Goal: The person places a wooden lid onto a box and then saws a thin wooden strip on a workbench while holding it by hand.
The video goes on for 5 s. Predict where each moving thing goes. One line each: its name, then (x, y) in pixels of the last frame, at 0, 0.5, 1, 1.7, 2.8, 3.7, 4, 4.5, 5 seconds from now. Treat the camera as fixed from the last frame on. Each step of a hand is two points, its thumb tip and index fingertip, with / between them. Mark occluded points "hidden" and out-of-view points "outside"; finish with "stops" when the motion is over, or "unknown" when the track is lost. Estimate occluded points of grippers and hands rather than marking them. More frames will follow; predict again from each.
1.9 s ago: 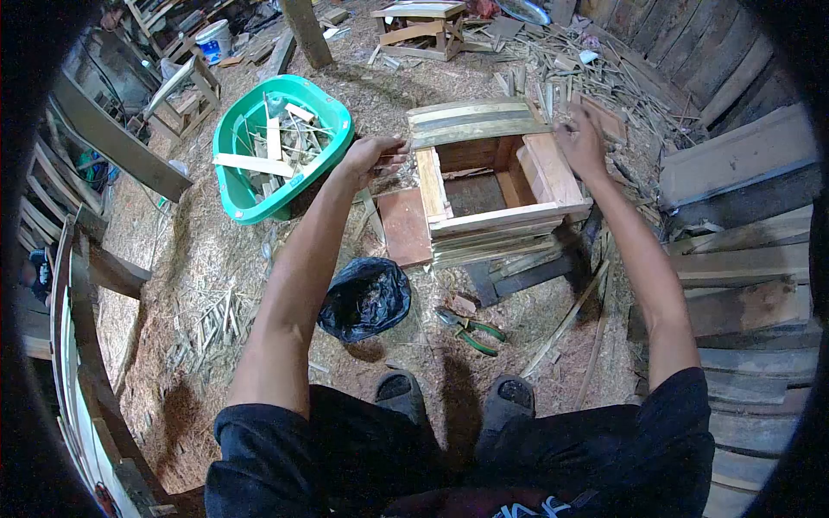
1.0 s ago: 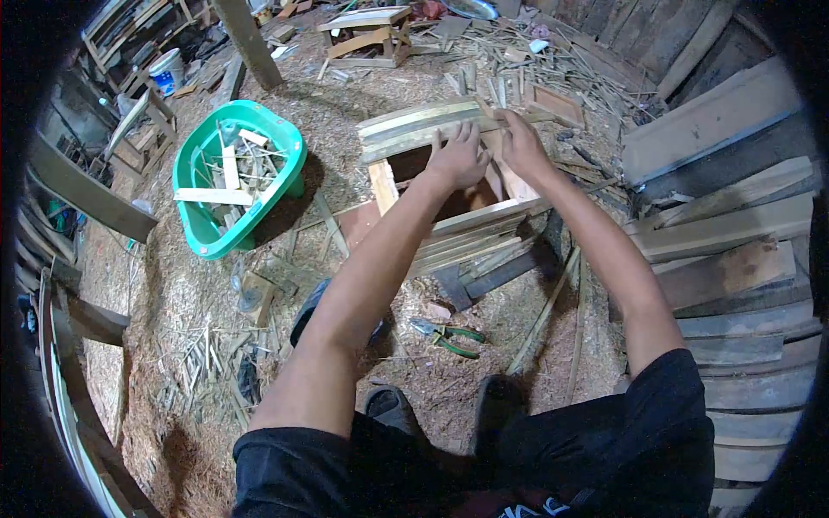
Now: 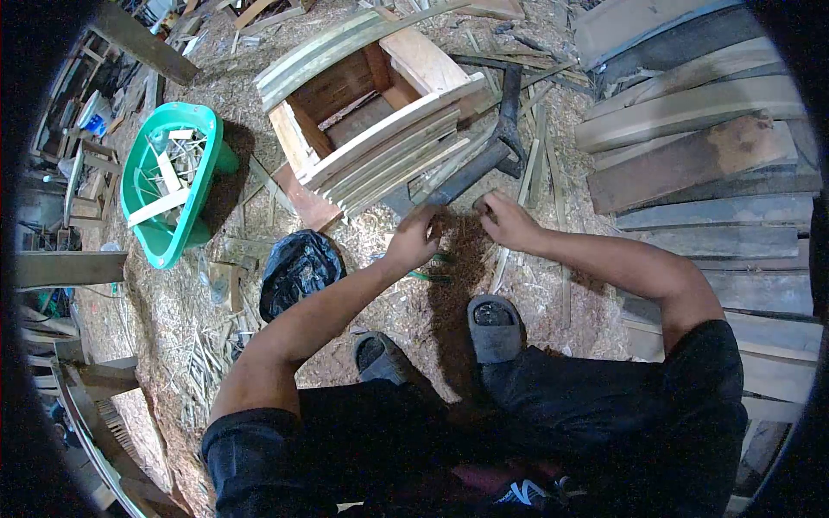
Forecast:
hand saw: (509, 119) (511, 115) (527, 140) (576, 42) outside outside outside outside outside
left hand: (439, 230)/(444, 212) (487, 195)/(485, 159) (495, 200)/(501, 165) (529, 111)/(539, 95) (381, 38)/(384, 21) (393, 34)/(382, 20) (392, 36)/(382, 19) (392, 38)/(384, 18) (385, 43)/(383, 17)
right hand: (482, 217)/(485, 205) (494, 181)/(503, 158) (502, 192)/(517, 162) (574, 74)/(575, 95) (481, 55)/(486, 87) (477, 58)/(481, 86) (468, 46)/(473, 72) (469, 49)/(470, 75) (464, 45)/(463, 70)

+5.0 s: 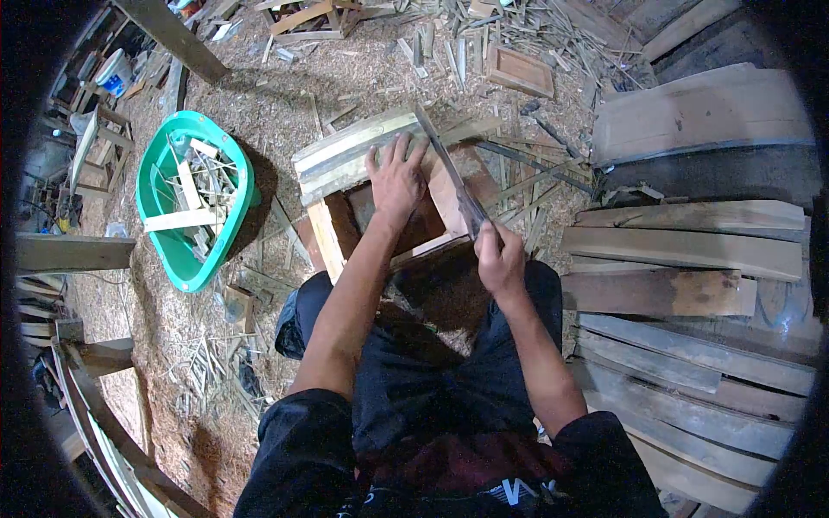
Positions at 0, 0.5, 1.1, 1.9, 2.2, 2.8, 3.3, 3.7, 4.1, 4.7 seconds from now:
thin wooden strip: (398, 155) (399, 158) (369, 147) hidden hidden hidden hidden hidden outside outside
hand saw: (461, 189) (520, 162) (579, 137) hidden hidden hidden hidden hidden hidden (152, 506)
left hand: (419, 166)/(423, 138) (416, 159)/(416, 136) (395, 159)/(384, 132) unknown
right hand: (484, 224)/(477, 236) (529, 213)/(515, 232) (558, 216)/(554, 226) unknown

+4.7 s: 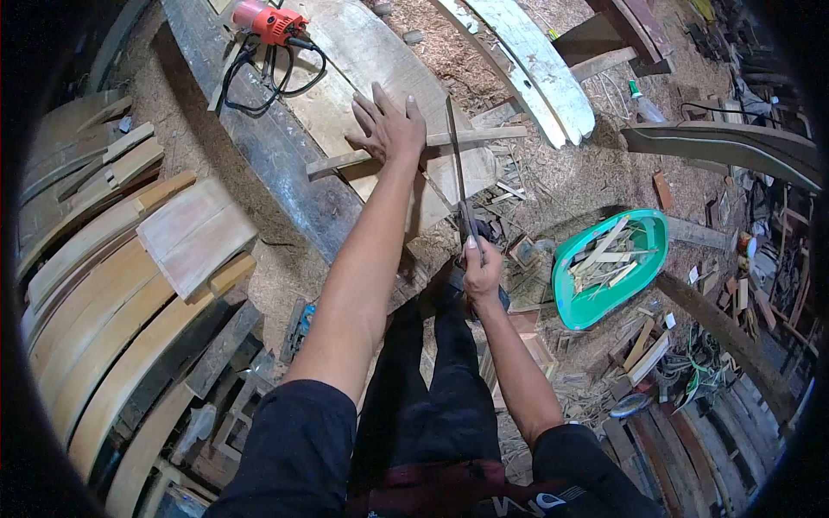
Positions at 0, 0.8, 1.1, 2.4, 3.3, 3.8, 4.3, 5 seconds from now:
thin wooden strip: (414, 142) (414, 147) (414, 146) (414, 147) (443, 163) (459, 163) stops
hand saw: (462, 197) (449, 175) (457, 206) (452, 183) (517, 224) (495, 203) (490, 197) (492, 228)
left hand: (411, 101)/(372, 86) (417, 102)/(400, 73) (418, 104)/(401, 74) (417, 106)/(394, 75) (465, 134)/(461, 124) (461, 121)/(439, 98) stops
right hand: (470, 240)/(468, 257) (457, 221)/(454, 243) (462, 250)/(459, 269) (461, 225)/(458, 244) (489, 271)/(496, 286) (488, 251)/(491, 261) (489, 243)/(490, 255) (488, 270)/(488, 280)

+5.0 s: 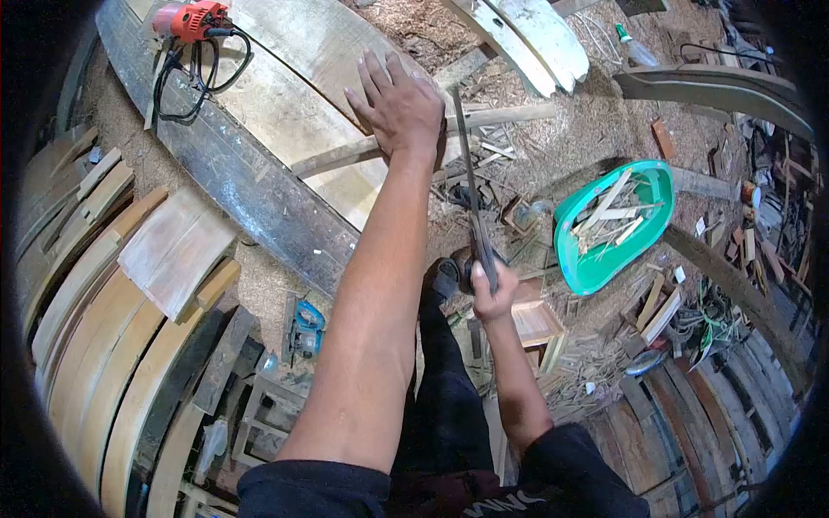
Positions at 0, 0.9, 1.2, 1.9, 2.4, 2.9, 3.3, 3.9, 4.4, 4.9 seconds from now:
hand saw: (474, 205) (479, 211) (470, 181) (463, 138) (469, 164) (480, 215) (479, 209) (464, 158) (460, 125) (468, 156)
right hand: (474, 258)/(476, 268) (481, 272)/(477, 279) (474, 239)/(475, 251) (473, 195)/(474, 213) (477, 227)/(479, 239) (483, 273)/(483, 281) (487, 272)/(486, 281) (471, 219)/(475, 229) (475, 195)/(477, 211) (477, 217)/(477, 227)

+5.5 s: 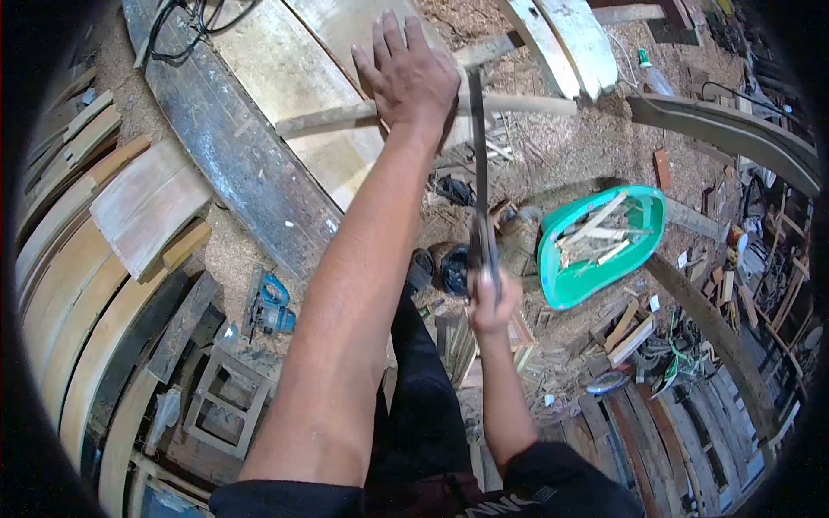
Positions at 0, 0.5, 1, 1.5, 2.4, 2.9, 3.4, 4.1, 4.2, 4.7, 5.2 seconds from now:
thin wooden strip: (425, 106) (424, 106) (424, 106) (427, 106) (429, 104) (424, 102) (425, 103) (426, 92) stops
hand saw: (482, 201) (476, 140) (476, 114) (476, 157) (516, 203) (476, 201) (480, 204) (488, 190) (477, 194) (488, 202) (482, 155)
left hand: (429, 53)/(409, 25) (434, 47)/(409, 16) (429, 51)/(411, 19) (432, 51)/(412, 20) (427, 49)/(421, 25) (423, 45)/(393, 21) (424, 46)/(396, 20) (419, 34)/(393, 17) (419, 36)/(391, 15) (417, 30)/(374, 4) (420, 33)/(377, 8)
right hand: (479, 275)/(473, 284) (481, 206)/(476, 226) (478, 181)/(474, 199) (475, 225)/(472, 237) (530, 268)/(495, 256) (458, 260)/(465, 277) (472, 262)/(467, 283) (478, 247)/(481, 266) (476, 257)/(479, 274) (482, 248)/(484, 266) (481, 221)/(484, 240)

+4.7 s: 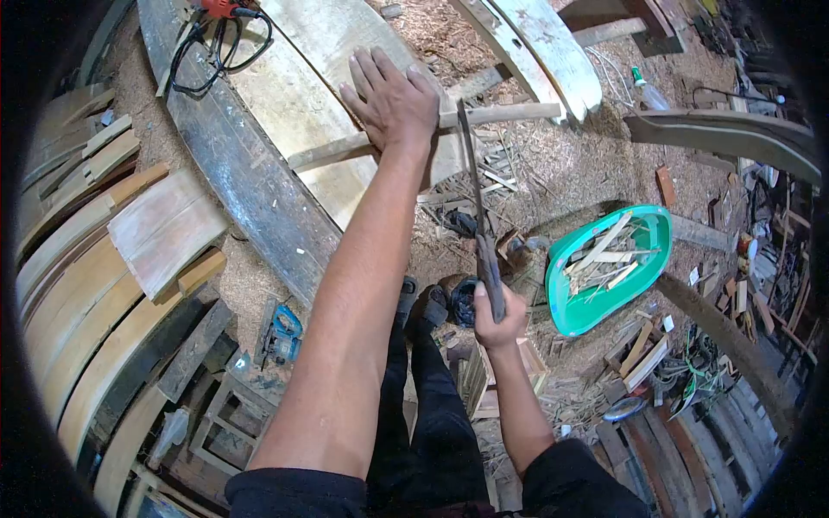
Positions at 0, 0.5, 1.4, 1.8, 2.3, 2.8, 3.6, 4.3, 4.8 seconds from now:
hand saw: (483, 227) (476, 182) (468, 141) (465, 129) (473, 152) (481, 213) (476, 189) (464, 127) (465, 139)
right hand: (479, 270)/(482, 288) (477, 244)/(481, 263) (471, 200)/(476, 223) (472, 187)/(476, 213) (478, 217)/(483, 235) (481, 270)/(481, 276) (478, 250)/(479, 263) (470, 189)/(474, 211) (470, 200)/(474, 216)

